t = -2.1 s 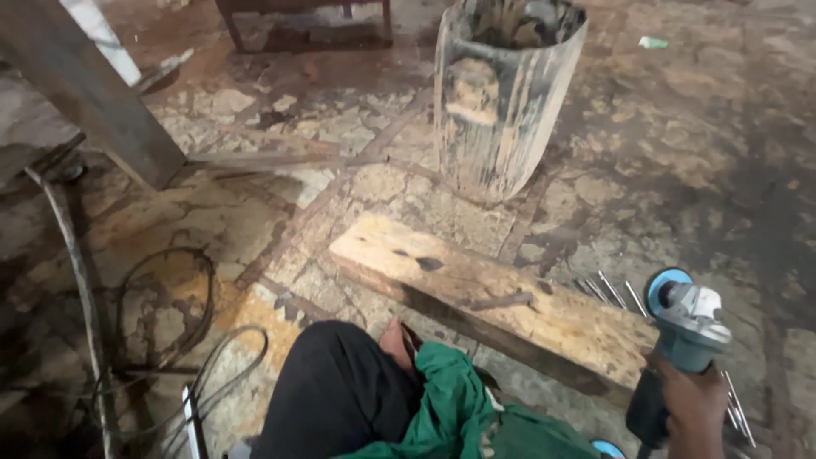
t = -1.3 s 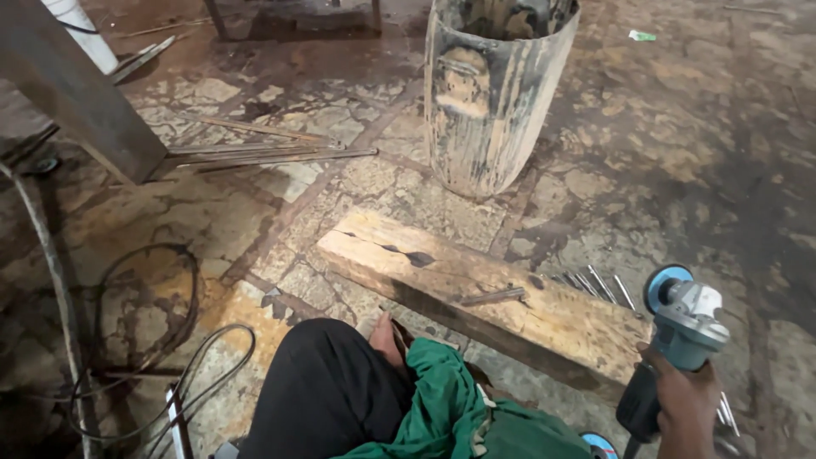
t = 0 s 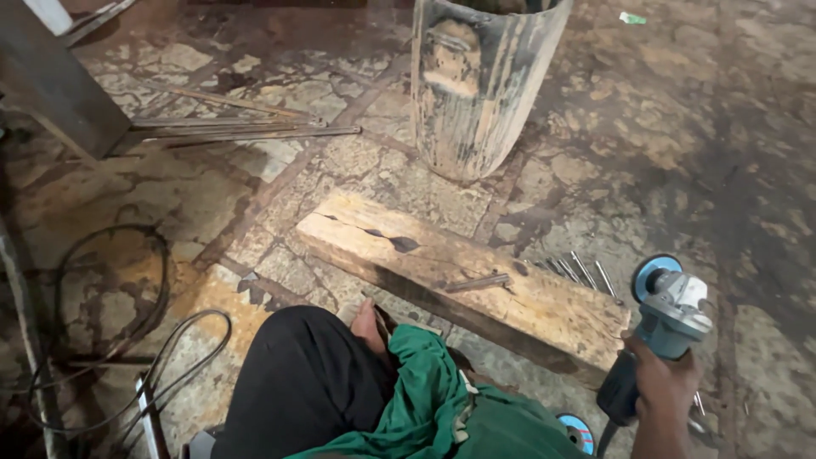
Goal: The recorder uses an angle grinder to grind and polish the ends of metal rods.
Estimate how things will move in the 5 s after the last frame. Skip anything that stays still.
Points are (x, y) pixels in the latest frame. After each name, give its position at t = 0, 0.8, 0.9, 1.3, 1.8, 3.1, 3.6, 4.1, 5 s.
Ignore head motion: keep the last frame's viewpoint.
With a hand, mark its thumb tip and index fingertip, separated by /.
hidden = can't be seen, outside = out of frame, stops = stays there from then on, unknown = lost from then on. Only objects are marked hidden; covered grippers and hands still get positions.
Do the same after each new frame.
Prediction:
angle grinder with blue disc: (664, 331) (663, 321) (674, 329) (668, 335) (653, 339) (623, 313) (621, 311) (616, 310) (605, 310)
small bunch of rusty metal rods: (476, 283) (476, 283) (476, 283) (476, 283) (492, 277) (488, 255) (494, 275) stops
left hand: (364, 301)/(378, 307) (422, 339)/(425, 336) (429, 349)/(432, 343) (499, 405)/(514, 383) (463, 271)/(462, 268) (470, 272)/(474, 258) (474, 293)/(464, 293) (468, 294)/(461, 279) (475, 297)/(463, 286)
right hand: (627, 335)/(651, 330) (631, 332)/(657, 324) (633, 336)/(661, 326) (633, 344)/(661, 328) (621, 342)/(651, 332) (593, 326)/(619, 318) (591, 323)/(618, 311) (587, 327)/(620, 316) (580, 330)/(613, 317)

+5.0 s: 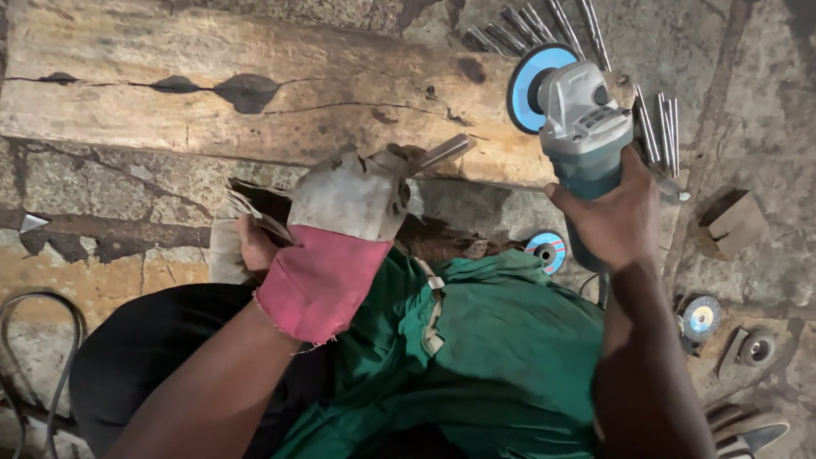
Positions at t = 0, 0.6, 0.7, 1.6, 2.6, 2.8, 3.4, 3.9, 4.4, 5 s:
angle grinder with blue disc: (585, 150) (582, 152) (579, 151) (548, 155) (525, 158) (507, 164) (543, 148) (547, 158) (491, 163) (508, 159)
small bunch of rusty metal rods: (427, 159) (424, 165) (424, 164) (430, 162) (422, 167) (414, 165) (431, 165) (433, 163) (407, 167) (417, 164)
left hand: (399, 186)/(376, 171) (390, 194)/(373, 197) (393, 192)/(378, 199) (377, 184)/(375, 181) (396, 182)/(387, 180) (395, 181)/(385, 186) (392, 185)/(384, 181) (379, 175)/(373, 181) (364, 190)/(365, 181) (379, 171)/(381, 170)
right hand: (551, 190)/(592, 155) (551, 192)/(588, 154) (548, 191)/(584, 153) (532, 202)/(569, 167) (514, 210)/(548, 173) (504, 217)/(536, 175) (532, 193)/(567, 156) (533, 206)/(571, 169) (493, 215)/(523, 173) (507, 206)/(541, 167)

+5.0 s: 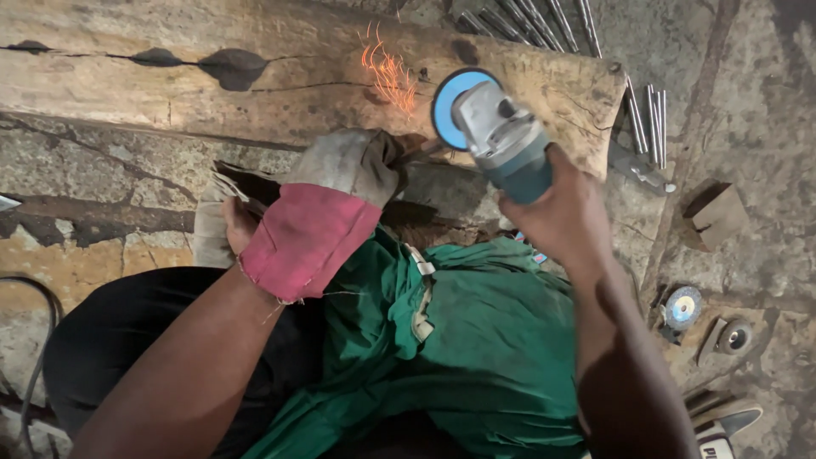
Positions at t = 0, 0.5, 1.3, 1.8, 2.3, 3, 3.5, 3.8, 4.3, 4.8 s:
angle grinder with blue disc: (509, 150) (516, 152) (546, 148) (500, 155) (546, 151) (522, 155) (505, 158) (506, 154) (519, 148) (552, 143)
small bunch of rusty metal rods: (420, 152) (425, 149) (437, 142) (417, 148) (443, 147) (436, 151) (426, 154) (431, 153) (434, 146) (433, 139)
left hand: (379, 159)/(381, 158) (382, 156)/(378, 156) (371, 175)/(370, 160) (371, 185)/(371, 160) (396, 163)/(397, 163) (406, 166)/(401, 166) (394, 194)/(395, 155) (419, 168)/(400, 164) (409, 169)/(395, 158) (402, 161)/(389, 157)
right hand: (506, 198)/(541, 160) (514, 205)/(549, 158) (537, 198)/(580, 152) (501, 208)/(541, 158) (539, 201)/(584, 150) (517, 206)/(561, 156) (497, 210)/(539, 165) (500, 205)/(547, 157) (515, 202)/(555, 154) (537, 192)/(578, 152)

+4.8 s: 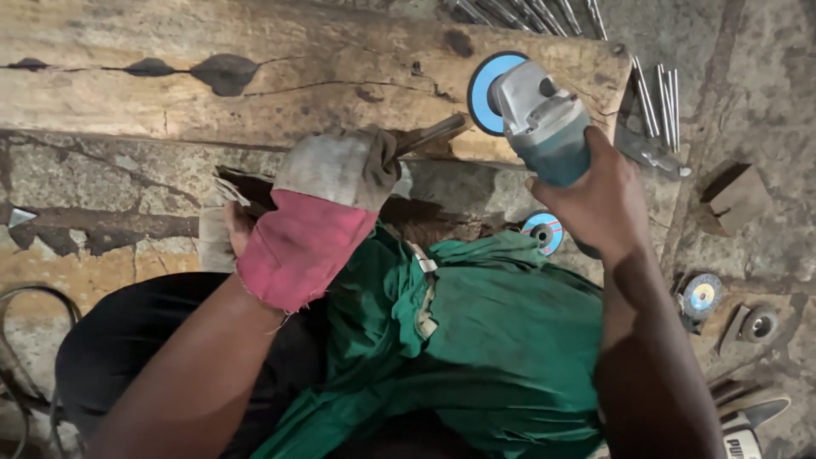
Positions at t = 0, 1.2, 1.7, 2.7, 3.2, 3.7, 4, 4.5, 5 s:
angle grinder with blue disc: (547, 134) (524, 144) (510, 150) (546, 137) (518, 153) (529, 143) (557, 138) (534, 149) (524, 146)
left hand: (393, 162)/(380, 158) (214, 191)/(336, 147) (233, 206)/(344, 158) (404, 212)/(372, 151) (397, 191)/(387, 151) (404, 167)/(377, 167) (408, 168)/(378, 165) (405, 186)/(377, 159) (322, 161)/(368, 152)
right hand: (534, 185)/(575, 141) (518, 192)/(552, 155) (507, 204)/(539, 155) (533, 188)/(573, 149) (515, 205)/(548, 160) (521, 195)/(558, 148) (543, 188)/(583, 147) (526, 200)/(562, 161) (521, 198)/(553, 152)

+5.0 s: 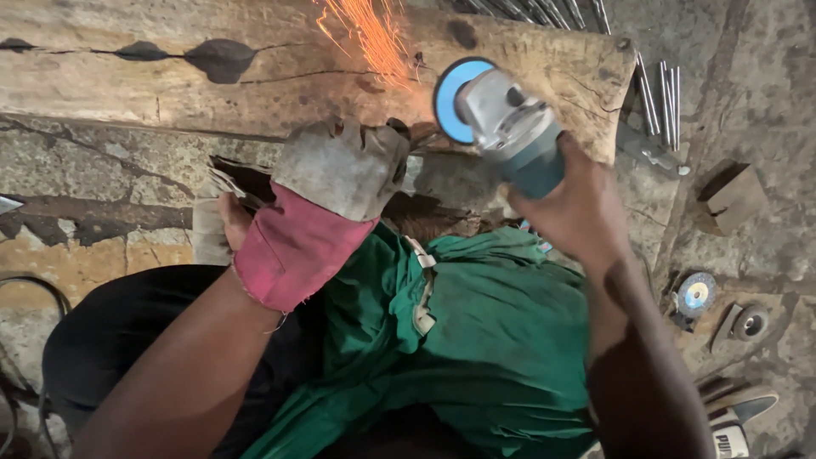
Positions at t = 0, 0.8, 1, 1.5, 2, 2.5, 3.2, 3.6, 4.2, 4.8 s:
angle grinder with blue disc: (518, 142) (551, 123) (538, 127) (516, 137) (494, 143) (483, 146) (535, 127) (526, 135) (491, 146) (486, 150)
small bunch of rusty metal rods: (423, 139) (409, 130) (411, 131) (408, 134) (400, 139) (396, 142) (418, 137) (416, 134) (399, 141) (393, 145)
left hand: (307, 155)/(357, 147) (310, 206)/(350, 155) (226, 184)/(299, 149) (214, 195)/(300, 144) (209, 192)/(310, 144) (234, 188)/(314, 147) (224, 197)/(316, 142) (213, 188)/(309, 139) (214, 191)/(317, 152) (203, 194)/(313, 147)
right hand: (513, 195)/(547, 148) (533, 174)/(576, 133) (524, 179)/(567, 140) (507, 190)/(544, 149) (494, 198)/(524, 156) (484, 202)/(512, 152) (525, 179)/(563, 136) (518, 188)/(556, 149) (488, 198)/(516, 151) (487, 202)/(516, 158)

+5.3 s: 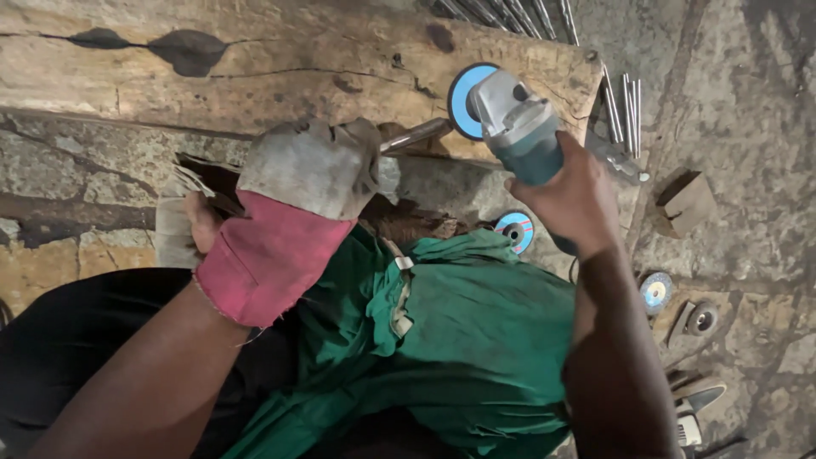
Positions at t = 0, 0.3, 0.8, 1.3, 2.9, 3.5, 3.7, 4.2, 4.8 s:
angle grinder with blue disc: (520, 134) (527, 136) (506, 144) (520, 143) (494, 149) (536, 132) (541, 133) (530, 136) (489, 150)
left hand: (187, 188)/(292, 145) (208, 184)/(299, 139) (203, 183)/(294, 127) (336, 181)/(340, 125) (369, 160)/(367, 128) (366, 154)/(352, 139) (364, 160)/(350, 146) (360, 160)/(346, 149) (321, 198)/(345, 149)
right hand: (513, 185)/(549, 142) (513, 190)/(549, 155) (499, 199)/(534, 161) (511, 194)/(551, 153) (494, 203)/(523, 156) (523, 183)/(558, 144) (527, 186)/(563, 147) (520, 189)/(560, 148) (490, 203)/(518, 160)

